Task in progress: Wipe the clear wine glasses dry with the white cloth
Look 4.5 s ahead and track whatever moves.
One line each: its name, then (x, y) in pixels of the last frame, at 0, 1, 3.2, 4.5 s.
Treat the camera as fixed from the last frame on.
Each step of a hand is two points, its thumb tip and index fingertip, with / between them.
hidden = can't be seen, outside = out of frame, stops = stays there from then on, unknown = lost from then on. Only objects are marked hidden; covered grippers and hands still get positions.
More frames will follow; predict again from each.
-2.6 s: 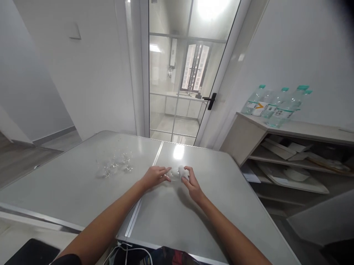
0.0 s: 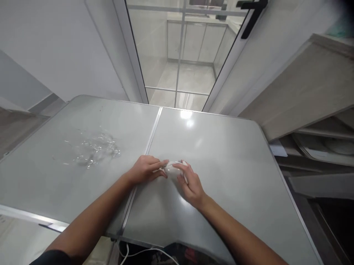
white cloth: (175, 170) (178, 166) (185, 159) (185, 171)
clear wine glass: (169, 170) (171, 165) (180, 172) (180, 171)
left hand: (165, 174)/(169, 162) (166, 170)/(168, 160) (174, 175)/(167, 172) (175, 173)/(173, 168)
right hand: (179, 177)/(171, 168) (182, 164)/(180, 154) (192, 170)/(185, 167) (192, 158)/(182, 163)

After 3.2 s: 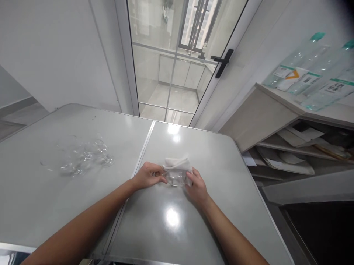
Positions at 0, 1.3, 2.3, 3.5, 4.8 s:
white cloth: (179, 165) (179, 176) (185, 170) (182, 184) (178, 184)
clear wine glass: (174, 178) (173, 177) (173, 167) (175, 180) (172, 175)
left hand: (168, 181)/(161, 179) (169, 179)/(167, 174) (166, 169)/(163, 170) (170, 182)/(169, 178) (169, 175)/(164, 176)
right hand: (185, 173)/(178, 172) (185, 164)/(176, 169) (186, 172)/(181, 160) (182, 168)/(171, 170) (181, 180)/(175, 166)

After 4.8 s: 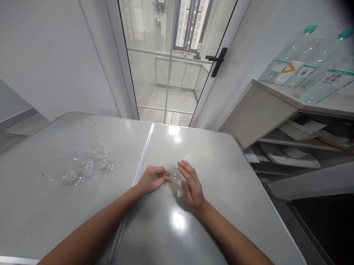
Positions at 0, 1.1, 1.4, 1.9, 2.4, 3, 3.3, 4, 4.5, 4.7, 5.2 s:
white cloth: (180, 187) (179, 185) (182, 179) (182, 176) (180, 178) (174, 183) (177, 186) (170, 194) (171, 188) (177, 189) (184, 168)
clear wine glass: (174, 177) (172, 181) (174, 175) (175, 175) (174, 175) (168, 171) (168, 173) (160, 174) (160, 171) (161, 174) (163, 169)
left hand: (171, 178)/(166, 180) (171, 184)/(165, 185) (172, 178)/(167, 179) (173, 176)/(166, 186) (173, 177)/(169, 186) (168, 179)/(164, 184) (170, 180)/(160, 175) (165, 182)/(166, 171) (167, 179)/(164, 169) (165, 184)/(166, 170) (167, 178)/(163, 160)
right hand: (183, 182)/(176, 168) (177, 175)/(173, 169) (189, 165)/(177, 164) (190, 172)/(182, 162) (187, 176)/(178, 162) (174, 179)/(169, 174) (176, 180)/(170, 182) (166, 189)/(165, 194) (169, 183)/(169, 189) (171, 181)/(168, 191) (187, 166)/(183, 162)

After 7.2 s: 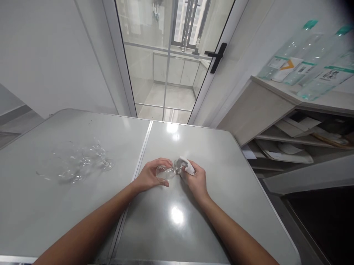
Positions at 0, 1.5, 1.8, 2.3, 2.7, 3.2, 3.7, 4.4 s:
white cloth: (186, 166) (186, 168) (181, 170) (175, 183) (168, 190) (165, 188) (176, 175) (188, 167)
clear wine glass: (166, 172) (166, 170) (165, 171) (160, 167) (162, 166) (163, 163) (180, 151) (198, 149)
left hand: (169, 187)/(169, 169) (164, 184)/(167, 162) (164, 186)/(167, 164) (156, 171)/(155, 152) (163, 176)/(161, 156) (165, 172)/(164, 151) (157, 160)/(155, 147) (150, 153)/(154, 154)
right hand: (181, 166)/(180, 163) (180, 167)/(182, 172) (177, 170)/(178, 173) (178, 188)/(168, 177) (173, 197)/(163, 186) (173, 196)/(160, 178) (183, 185)/(177, 169) (193, 173)/(192, 165)

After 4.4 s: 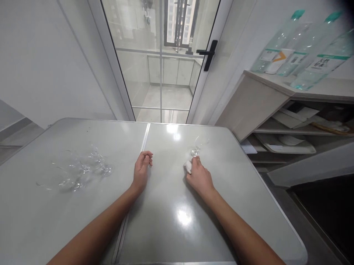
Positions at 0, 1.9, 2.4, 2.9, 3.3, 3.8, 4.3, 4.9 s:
white cloth: (188, 167) (173, 194) (169, 190) (173, 175) (168, 175) (178, 171) (180, 170) (177, 172)
clear wine glass: (196, 148) (203, 151) stops
clear wine glass: hidden hidden (168, 166) (156, 165) (153, 160) (156, 161) (171, 171) (171, 176)
right hand: (193, 172)/(192, 165) (165, 202)/(159, 197) (169, 179)/(167, 180) (182, 166)/(180, 160) (184, 169)/(182, 176) (185, 162)/(183, 161) (178, 173)/(179, 167) (183, 172)/(180, 166)

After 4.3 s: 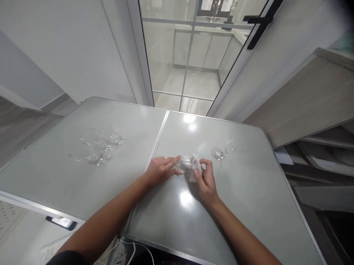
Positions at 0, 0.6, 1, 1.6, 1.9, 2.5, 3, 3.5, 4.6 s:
clear wine glass: (184, 165) (183, 170) (188, 171) (185, 171) (186, 170) (185, 169) (184, 169) (187, 163) (189, 171)
left hand: (181, 172)/(182, 160) (184, 177)/(184, 164) (186, 179)/(187, 166) (187, 179)/(185, 164) (185, 177)/(184, 165) (184, 176)/(184, 164) (184, 175)/(185, 163) (181, 168)/(184, 158) (181, 174)/(181, 169)
right hand: (192, 170)/(194, 163) (198, 172)/(195, 163) (200, 166)/(196, 160) (200, 172)/(199, 165) (191, 177)/(193, 162) (194, 174)/(195, 159) (194, 171)/(197, 163) (202, 163)/(201, 153) unknown

